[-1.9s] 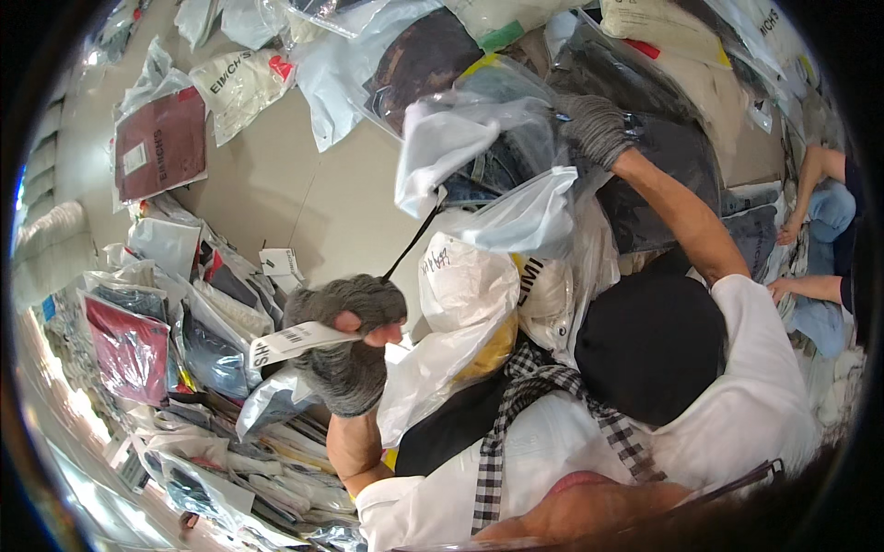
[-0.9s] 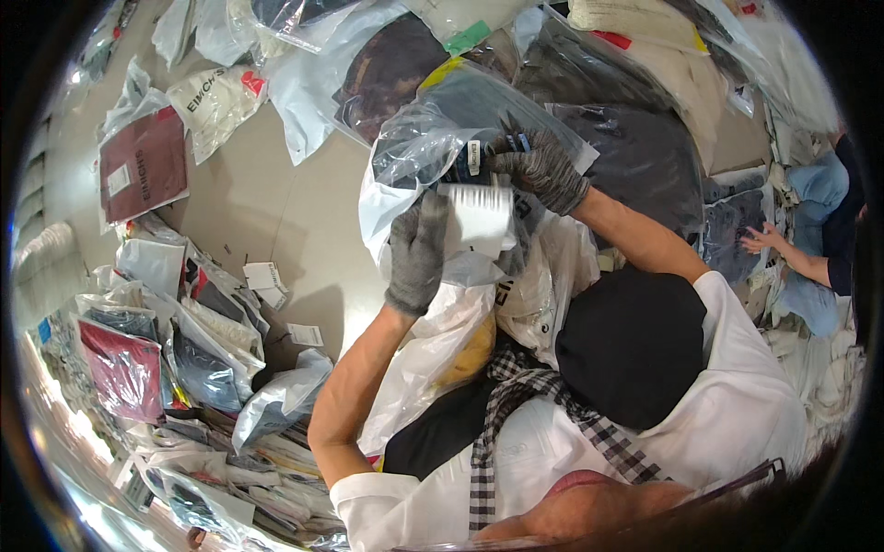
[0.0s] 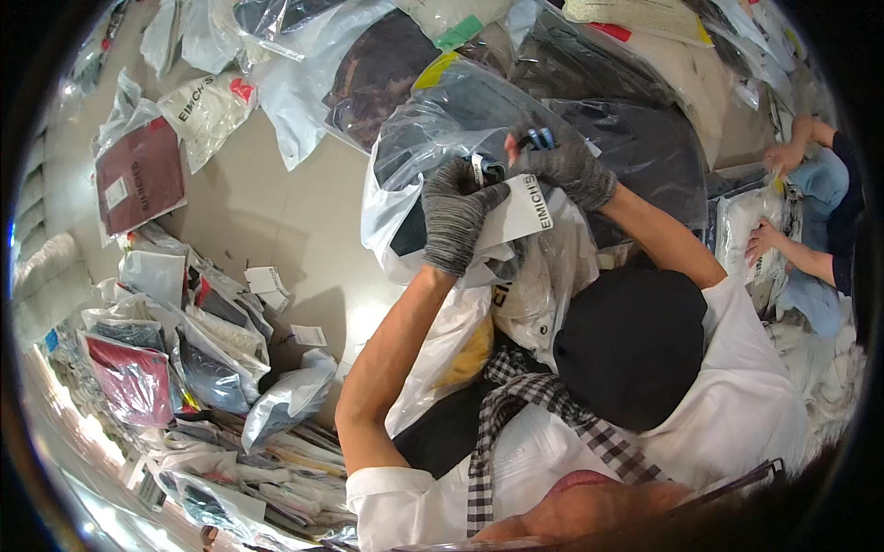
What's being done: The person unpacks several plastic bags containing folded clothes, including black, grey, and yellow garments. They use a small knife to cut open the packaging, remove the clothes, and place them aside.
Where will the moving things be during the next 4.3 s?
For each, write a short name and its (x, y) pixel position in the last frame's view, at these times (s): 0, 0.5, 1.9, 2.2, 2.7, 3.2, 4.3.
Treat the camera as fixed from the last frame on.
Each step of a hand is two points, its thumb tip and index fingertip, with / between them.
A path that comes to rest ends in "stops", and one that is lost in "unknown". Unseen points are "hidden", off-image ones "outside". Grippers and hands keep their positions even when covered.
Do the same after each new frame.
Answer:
blue jeans in plastic bag: (472, 142) (450, 153) (453, 151) (448, 152) (453, 154) (456, 156) (414, 222)
small blue-handled snips: (536, 138) (542, 167) (489, 168) (485, 166) (511, 198) (500, 205) (479, 228)
white hang tag with black cord: (518, 210) (525, 211) (520, 245) (517, 245) (511, 249) (507, 252) (363, 257)
left hand: (503, 188)/(490, 182) (488, 179)/(483, 184) (492, 186)/(497, 192) (482, 189)/(482, 187) (477, 204)/(471, 194) (487, 219)/(480, 213) (279, 312)/(275, 309)
right hand: (515, 155)/(508, 144) (520, 143)/(527, 183) (490, 171)/(517, 194) (493, 173)/(520, 197) (503, 187)/(515, 216) (492, 197)/(507, 220) (463, 250)/(458, 244)

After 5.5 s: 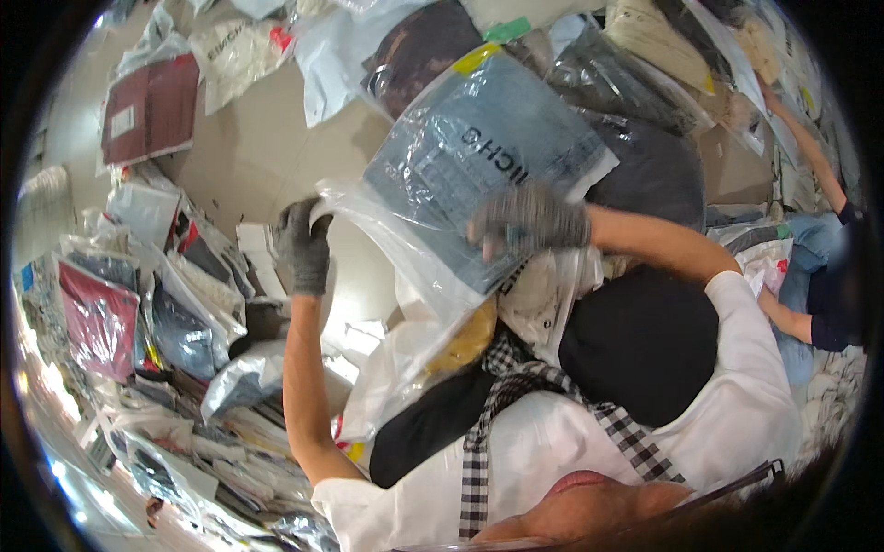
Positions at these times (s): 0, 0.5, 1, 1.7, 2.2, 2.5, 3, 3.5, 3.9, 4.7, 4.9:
blue jeans in plastic bag: (477, 166) (482, 152) (658, 52) outside stops
yellow garment in plastic bag: (435, 352) (439, 327) (427, 295) (290, 126) (353, 44) (427, 95) (522, 163) (513, 167) (504, 164) (512, 141) (517, 137)
small blue-handled snips: (500, 229) (540, 73) (508, 63) (455, 52) (517, 67) (548, 78) (590, 95) (347, 90) (341, 46) (442, 209) (447, 246)
white hang tag with black cord: hidden hidden hidden hidden (383, 150) (375, 209) (503, 171) (493, 168) (497, 153) stops
left hand: (328, 215)/(317, 201) (404, 277)/(405, 274) (424, 294)/(422, 266) (125, 238)/(149, 204) (177, 95)/(189, 92) (240, 4)/(244, 16) (346, 173)/(357, 169) (352, 135)/(356, 136) (382, 186)/(384, 202) (427, 252)/(422, 255) (429, 220)/(415, 197)
right hand: (497, 246)/(480, 218) (518, 105)/(516, 88) (648, 22)/outside (426, 73)/(416, 46) outside (718, 68)/(689, 11) (575, 104)/(570, 94) (343, 118)/(348, 95) (331, 74)/(344, 63) (432, 226)/(438, 219) (434, 260)/(432, 242)

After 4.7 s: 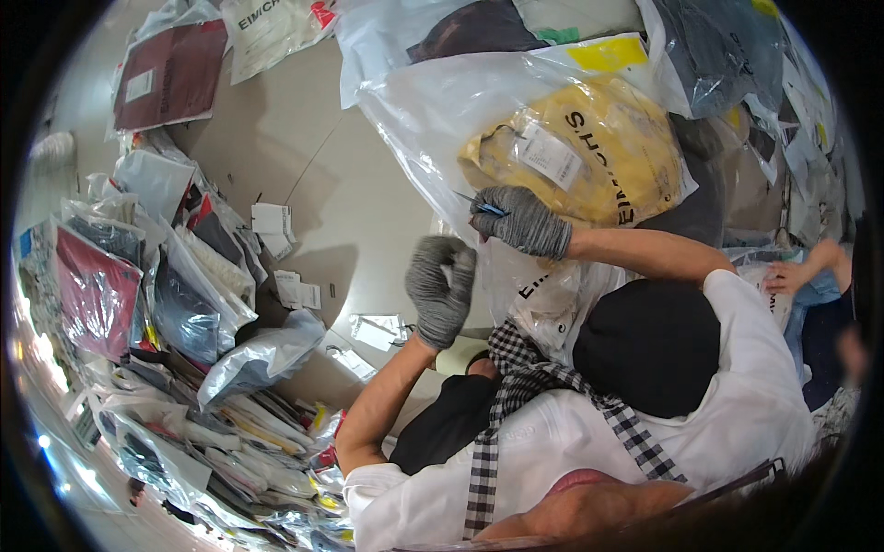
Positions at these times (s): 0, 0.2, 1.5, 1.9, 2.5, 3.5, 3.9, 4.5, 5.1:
yellow garment in plastic bag: (552, 149) (566, 145) (531, 144) (550, 153) (564, 138) (577, 154) (579, 157) (583, 159) (574, 161)
small blue-handled snips: (486, 208) (496, 246) (523, 207) (547, 163) (554, 157) (593, 263) (582, 266) (567, 252) (547, 244)
white hang tag with black cord: (548, 155) (552, 155) (343, 250) (478, 263) (460, 259) hidden hidden hidden hidden
left hand: (471, 250)/(466, 253) (473, 217)/(463, 193) (380, 265)/(389, 237) (473, 217)/(474, 208) (497, 195)/(495, 173) (536, 247)/(542, 233) (539, 246)/(541, 232) (548, 246)/(550, 235) (544, 254)/(542, 237)
right hand: (475, 224)/(480, 217) (481, 258)/(481, 240) (531, 181)/(494, 184) (564, 166)/(542, 157) (549, 180)/(547, 142) (579, 244)/(576, 281) (570, 244)/(561, 274) (563, 240)/(554, 263) (552, 231)/(552, 263)

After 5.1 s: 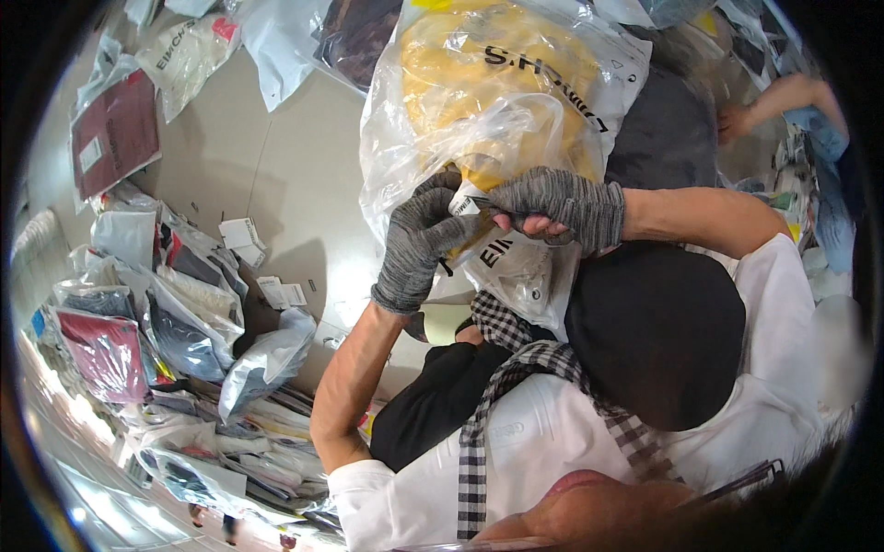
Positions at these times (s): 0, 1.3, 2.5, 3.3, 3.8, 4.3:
yellow garment in plastic bag: (497, 105) (470, 106) stops
small blue-handled snips: (490, 207) (467, 205) (464, 220) (471, 225) (457, 220) (460, 223)
left hand: (480, 224)/(480, 202) (436, 238)/(451, 217) (445, 258)/(456, 237) (446, 255)/(460, 237) stops
right hand: (493, 191)/(500, 227) (470, 197)/(491, 218) (464, 213)/(486, 241) (471, 219)/(489, 247) (467, 216)/(481, 247) (463, 212)/(479, 242)

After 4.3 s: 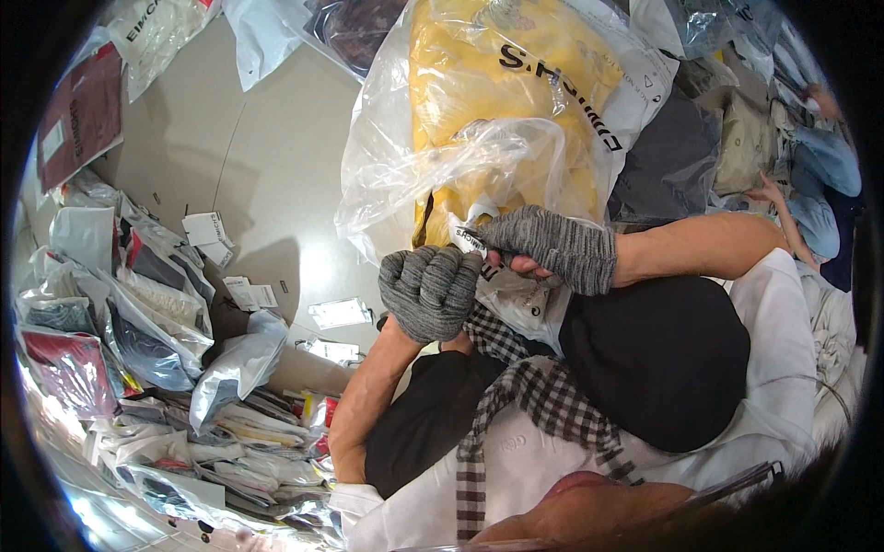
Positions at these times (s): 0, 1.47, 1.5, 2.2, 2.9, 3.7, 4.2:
yellow garment in plastic bag: (500, 110) (502, 117) (502, 117) (499, 120) (494, 124) (491, 131) (491, 136)
small blue-handled snips: (474, 239) (459, 272) (458, 271) (439, 218) (447, 255) (450, 272) (446, 278)
left hand: (458, 267)/(473, 257) (399, 237)/(409, 244) (399, 238)/(409, 244) (396, 247)/(407, 253) (418, 268)/(412, 265) (413, 290)/(411, 293) (396, 321)/(396, 319)
right hand: (478, 227)/(493, 262) (450, 243)/(437, 275) (449, 241)/(435, 273) (452, 213)/(437, 236) (447, 252)/(459, 274) (446, 265)/(454, 285) (453, 272)/(462, 295)

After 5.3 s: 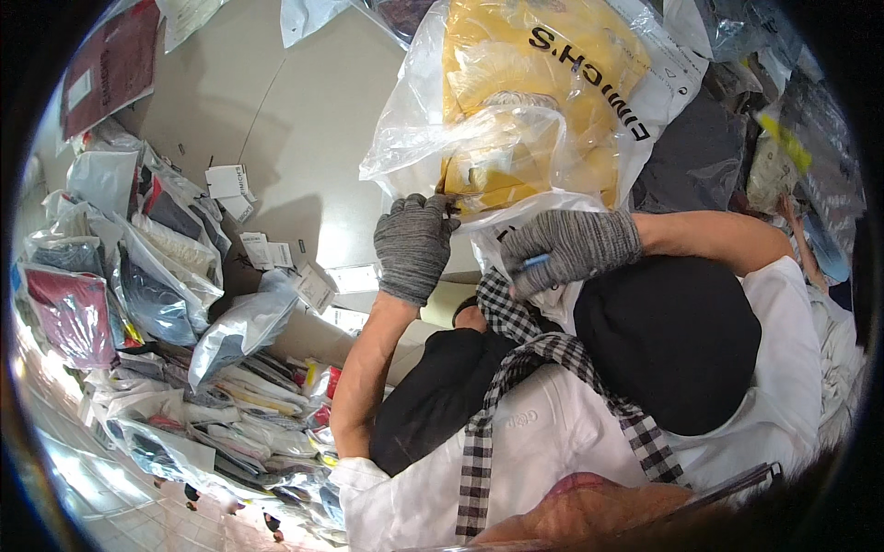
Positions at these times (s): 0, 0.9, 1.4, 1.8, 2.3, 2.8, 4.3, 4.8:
small blue-handled snips: (533, 261) (504, 227) (517, 191) (507, 170) (499, 167) (560, 107) (590, 236) (629, 139)
left hand: (447, 220)/(443, 207) (456, 202)/(463, 211) (437, 206)/(440, 189) (435, 204)/(439, 185) (439, 208)/(440, 184) (430, 204)/(435, 181) (512, 232)/(523, 224) (373, 189)/(363, 166)
right hand: (520, 295)/(521, 274) (492, 224)/(482, 205) (488, 209)/(483, 183) (483, 195)/(472, 162) (477, 191)/(468, 177) (513, 113)/(516, 105) (576, 257)/(578, 231) (603, 176)/(597, 157)

